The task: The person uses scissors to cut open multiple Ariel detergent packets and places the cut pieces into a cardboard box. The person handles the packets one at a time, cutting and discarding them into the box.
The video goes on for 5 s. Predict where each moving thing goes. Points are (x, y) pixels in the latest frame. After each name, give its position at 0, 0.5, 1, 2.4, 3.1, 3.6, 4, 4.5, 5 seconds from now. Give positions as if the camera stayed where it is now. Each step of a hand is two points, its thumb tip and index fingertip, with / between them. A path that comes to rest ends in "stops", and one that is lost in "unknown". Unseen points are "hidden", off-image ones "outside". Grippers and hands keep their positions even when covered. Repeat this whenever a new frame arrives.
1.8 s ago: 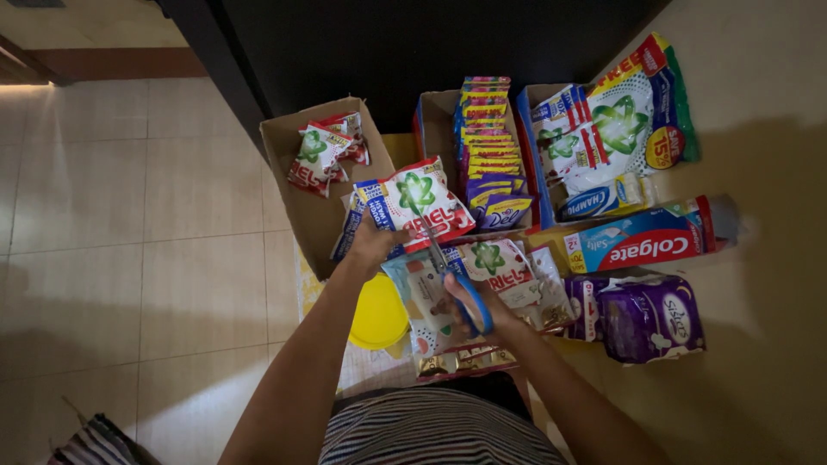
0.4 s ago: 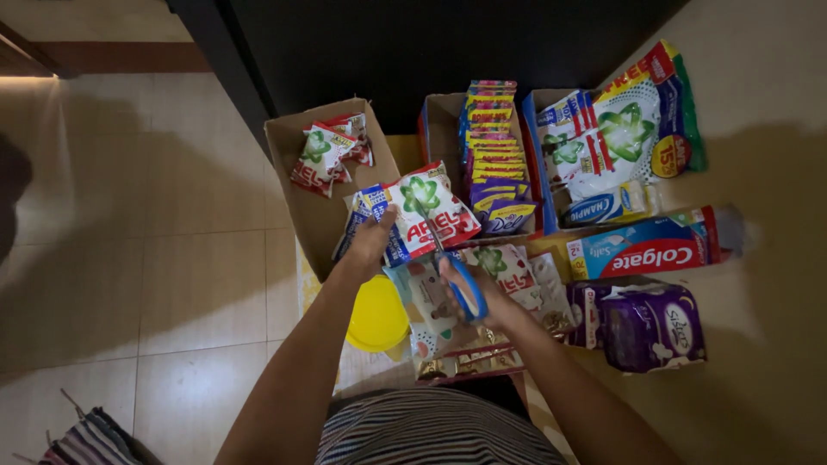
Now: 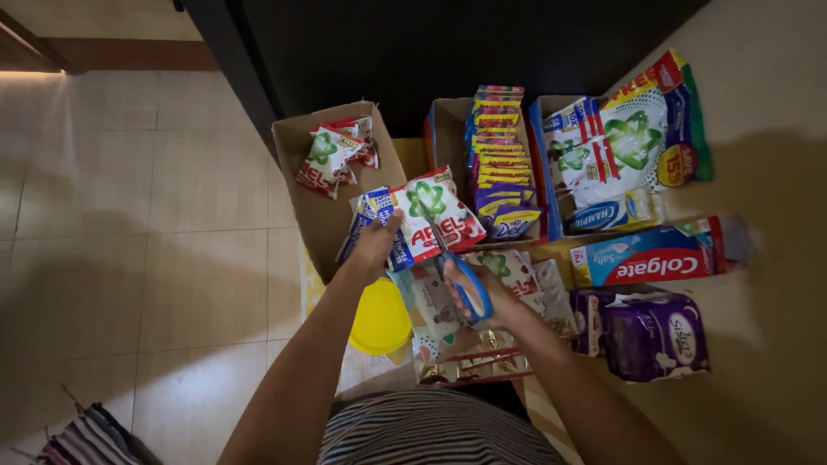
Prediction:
blue-handled scissors: (457, 270) (457, 266) (453, 261) (456, 255) (474, 289) hidden hidden hidden hidden
blue and white Ariel sachet: (398, 226) (403, 234) (402, 232) (401, 233) (394, 223) (435, 206) (496, 212) (508, 201) (494, 203)
red and white Ariel sachet: (452, 211) (455, 214) (455, 212) (457, 209) (472, 204) stops
left hand: (405, 209)/(394, 223) (410, 214)/(397, 229) (407, 215)/(397, 229) (413, 220)/(402, 228) (403, 206)/(389, 219) (428, 207)/(425, 200) (465, 191)/(461, 181) (453, 180)/(462, 190) (473, 190)/(473, 195)
right hand: (448, 259)/(450, 285) (445, 255)/(452, 279) (443, 247)/(448, 275) (444, 237)/(449, 265) (472, 293)/(473, 274) (469, 265)/(484, 239) (517, 211)/(508, 207) (533, 211)/(518, 194) (518, 207)/(504, 191)

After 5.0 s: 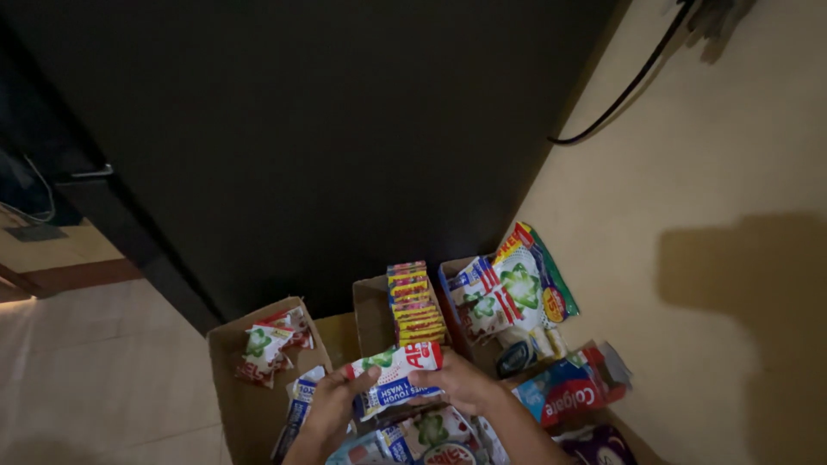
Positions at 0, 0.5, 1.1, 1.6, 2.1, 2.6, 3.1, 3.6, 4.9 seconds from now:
blue and white Ariel sachet: (394, 378) (476, 298) (464, 306) (461, 305) (468, 315) (468, 315) (468, 315) (468, 315) hidden
red and white Ariel sachet: (379, 382) (379, 382) (378, 403) (377, 416) (377, 405) (377, 385) (368, 383) (408, 364) (463, 302)
left hand: (372, 373)/(377, 375) (360, 361)/(363, 349) (374, 372)/(376, 360) (383, 381)/(383, 372) (388, 355)/(385, 349) (358, 361)/(351, 363) (359, 365)/(350, 383) (375, 368)/(371, 373) (378, 348)/(379, 350)
right hand: (413, 378)/(405, 365) (485, 305)/(486, 304) (462, 308)/(465, 303) (459, 305)/(460, 303) (430, 323)/(429, 325) (394, 370)/(390, 356) (400, 362)/(398, 356) (434, 356)/(437, 347) (487, 300)/(490, 304)

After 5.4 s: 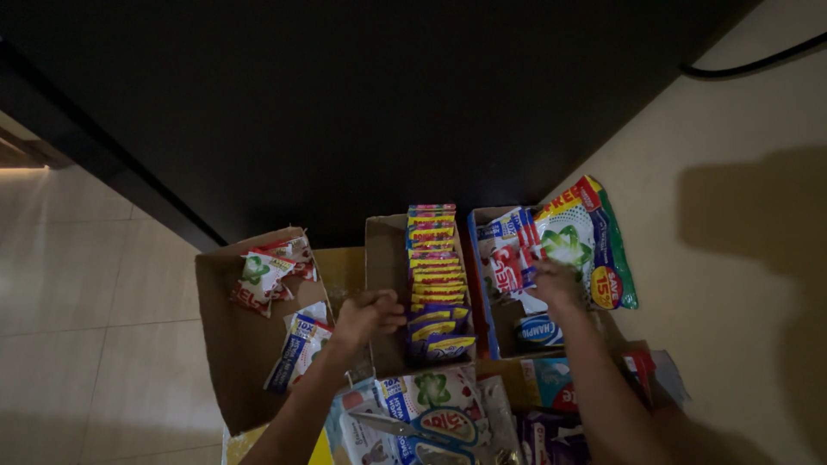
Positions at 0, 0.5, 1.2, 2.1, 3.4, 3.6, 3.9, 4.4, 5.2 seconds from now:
bunch of red and white Ariel sachets: (260, 283) (260, 283) (260, 283) (260, 283) (273, 265) (276, 284) (261, 295) (353, 302) (410, 290)
brown cardboard box: (266, 331) (266, 331) (266, 331) (266, 331) (266, 331) (259, 316) (274, 317) (280, 321) (280, 321)
left hand: (390, 298)/(393, 299) (391, 303)/(393, 303) (395, 305)/(396, 305) (381, 306)/(385, 307) (281, 285)/(255, 270) (294, 288)/(280, 283) (273, 279)/(258, 281) (350, 284)/(349, 271) (410, 324)/(395, 269)
right hand: (530, 277)/(533, 262) (532, 273)/(532, 271) (535, 257)/(540, 272) (514, 258)/(534, 251) (327, 323)/(310, 272) (317, 320)/(305, 275) (330, 325)/(318, 280) (343, 337)/(354, 288) (418, 309)/(417, 274)

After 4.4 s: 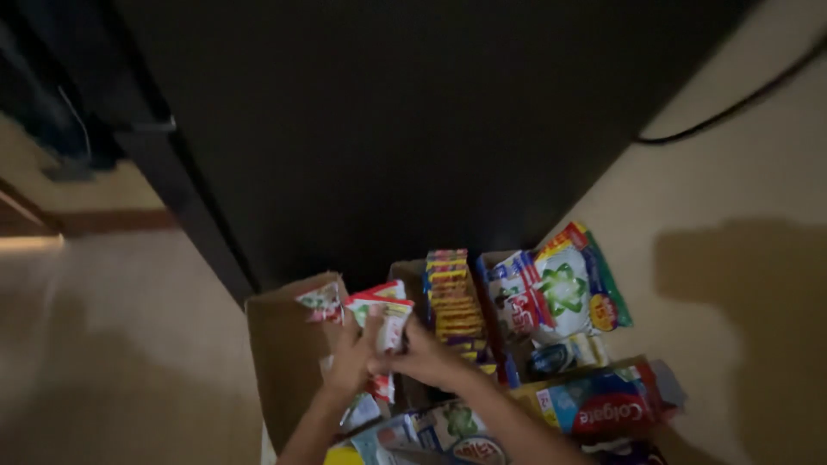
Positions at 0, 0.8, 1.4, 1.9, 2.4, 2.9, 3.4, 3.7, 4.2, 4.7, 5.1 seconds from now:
bunch of red and white Ariel sachets: (380, 336) (449, 321) (447, 338) (444, 330) (440, 353) (471, 376) (553, 339) (539, 338) (533, 347) (532, 352) (538, 346)
left hand: (377, 320)/(371, 311) (446, 336)/(425, 296) (411, 336)/(415, 330) (421, 340)/(420, 326) (438, 362)/(433, 353) (459, 388)/(457, 371) (521, 344)/(514, 337) (515, 360)/(523, 340) (510, 377)/(517, 344) (510, 370)/(513, 349) (514, 361)/(513, 342)
right hand: (376, 364)/(380, 323) (448, 327)/(441, 301) (468, 345)/(452, 338) (487, 330)/(451, 325) (442, 383)/(439, 353) (477, 374)/(483, 328) (554, 345)/(557, 340) (546, 350)/(545, 347) (544, 333)/(545, 336) (550, 319)/(543, 321) (565, 299)/(564, 293)

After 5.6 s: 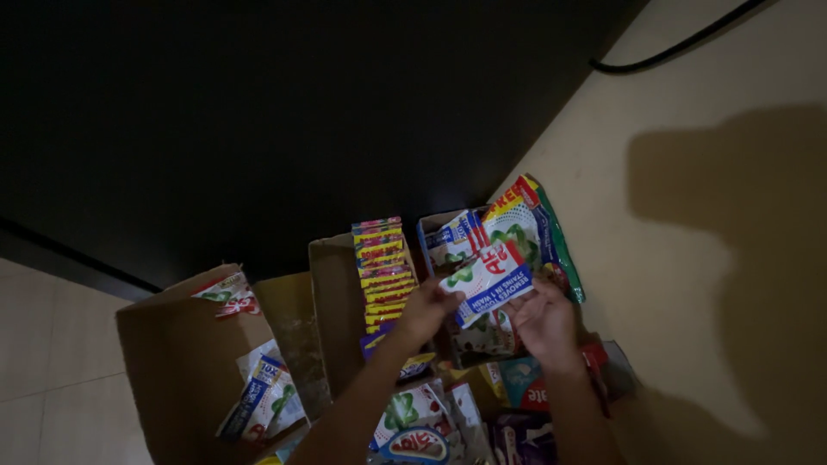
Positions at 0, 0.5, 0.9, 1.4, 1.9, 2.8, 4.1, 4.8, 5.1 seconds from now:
blue and white Ariel sachet: (486, 283) (477, 309) (476, 305) (476, 304) (477, 305) (504, 291) (483, 297) (479, 308) (495, 324)
blue and white Ariel sachet: (261, 400) (261, 400) (261, 400) (261, 400) (261, 400) (261, 400) (261, 400) (271, 399) (276, 390)
left hand: (470, 296)/(454, 287) (458, 316)/(450, 309) (457, 315)/(447, 306) (456, 312)/(446, 305) (456, 314)/(444, 305) (449, 307)/(450, 292) (416, 299)/(420, 286) (257, 370)/(220, 374) (278, 398)/(268, 406)
right hand: (535, 274)/(528, 276) (488, 302)/(498, 303) (502, 289)/(505, 295) (520, 279)/(506, 292) (533, 273)/(507, 286) (527, 298)/(531, 298) (504, 311)/(508, 301) (462, 319)/(462, 295) (330, 395)/(305, 377)

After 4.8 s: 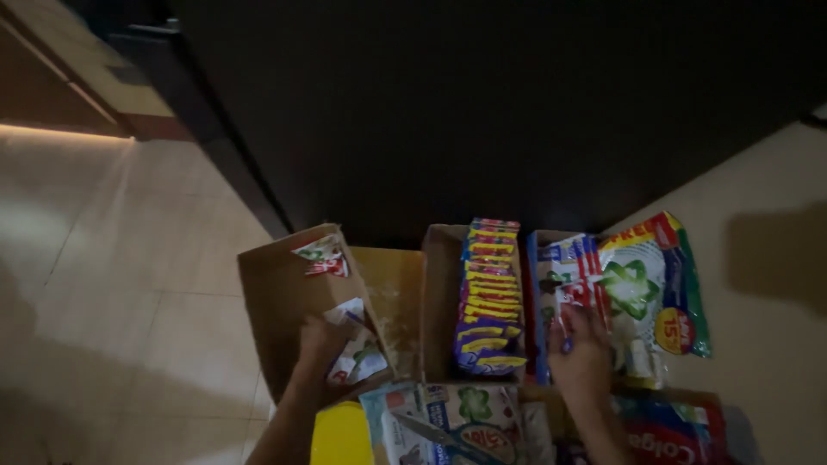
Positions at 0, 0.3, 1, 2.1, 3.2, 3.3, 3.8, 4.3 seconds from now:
blue and white Ariel sachet: (569, 325) (584, 347) (584, 347) (584, 347) (564, 322) (563, 320) (574, 297) (579, 294)
blue and white Ariel sachet: (354, 354) (362, 346) (475, 330) (565, 234) (560, 242) stops
left hand: (346, 326)/(315, 320) (360, 355)/(349, 360) (467, 336)/(458, 320) (527, 295)/(540, 290) (520, 302)/(529, 297) (519, 304)/(528, 297) stops
right hand: (556, 329)/(561, 305) (418, 363)/(400, 340) (498, 313)/(504, 305) (572, 231)/(586, 232) (557, 314)/(564, 305) (563, 327)/(564, 319) (593, 312)/(590, 305) (599, 307)/(599, 301)

